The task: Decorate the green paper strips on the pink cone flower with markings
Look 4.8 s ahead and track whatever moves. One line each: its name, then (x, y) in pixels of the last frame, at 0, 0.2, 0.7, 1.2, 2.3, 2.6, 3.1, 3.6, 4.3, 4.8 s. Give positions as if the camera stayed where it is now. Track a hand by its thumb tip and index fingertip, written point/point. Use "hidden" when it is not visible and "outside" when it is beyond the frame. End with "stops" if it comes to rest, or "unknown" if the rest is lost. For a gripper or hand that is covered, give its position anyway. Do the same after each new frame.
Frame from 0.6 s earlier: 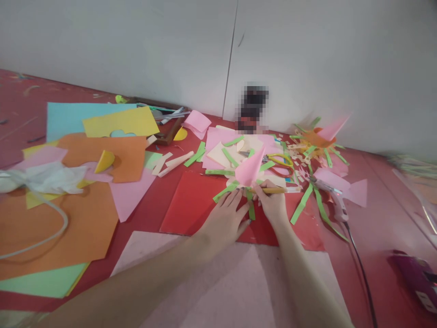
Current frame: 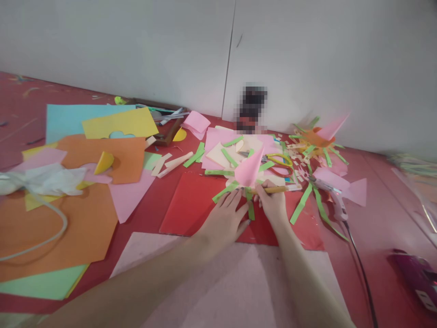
yellow marker pen: (276, 190) (278, 189) (277, 188) (274, 189) (277, 186) (276, 188) (274, 188) (282, 187) (287, 188) (282, 187)
right hand: (257, 184)/(262, 195) (259, 181)/(262, 192) (259, 184)/(264, 196) (255, 185)/(261, 197) (261, 186)/(266, 196) (259, 184)/(263, 196) (255, 187)/(262, 198) (263, 184)/(267, 195) (269, 181)/(271, 194) (263, 181)/(268, 194)

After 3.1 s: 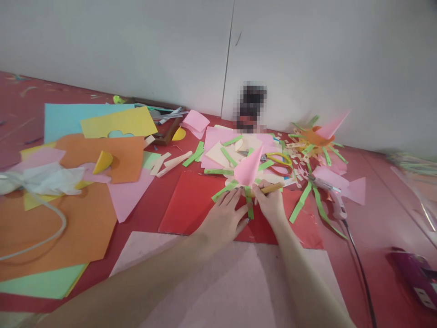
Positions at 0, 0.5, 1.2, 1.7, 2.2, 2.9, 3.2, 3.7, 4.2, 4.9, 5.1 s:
yellow marker pen: (273, 188) (281, 187) (285, 187) (280, 186) (273, 188) stops
right hand: (254, 186)/(261, 197) (262, 183)/(266, 194) (267, 181)/(269, 193) (262, 180)/(267, 193) (255, 184)/(260, 197) stops

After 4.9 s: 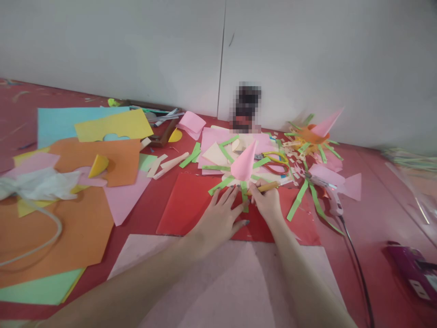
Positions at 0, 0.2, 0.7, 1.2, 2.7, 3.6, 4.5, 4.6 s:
left hand: (248, 220)/(247, 204) (247, 221)/(246, 204) (247, 220)/(247, 202) (249, 230)/(249, 206) (253, 239)/(246, 216) stops

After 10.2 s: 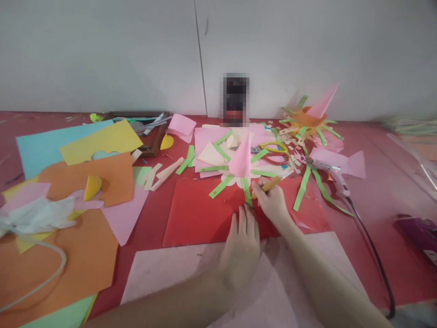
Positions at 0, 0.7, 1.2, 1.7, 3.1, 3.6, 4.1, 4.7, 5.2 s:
yellow marker pen: (270, 184) (281, 188) (280, 185) (280, 196) (280, 194) (277, 192) (273, 194) stops
left hand: (262, 237)/(253, 213) (258, 242)/(256, 220) (255, 242)/(257, 222) (255, 244)/(257, 223) (256, 242)/(256, 223) (257, 242)/(256, 222) (258, 241)/(257, 222) (256, 241)/(257, 221) (259, 239)/(258, 221)
right hand: (254, 185)/(263, 195) (258, 181)/(260, 186) (258, 183)/(266, 195) (256, 194)/(265, 203) (257, 190)/(260, 195) (256, 192)/(263, 203) (251, 195)/(260, 205) stops

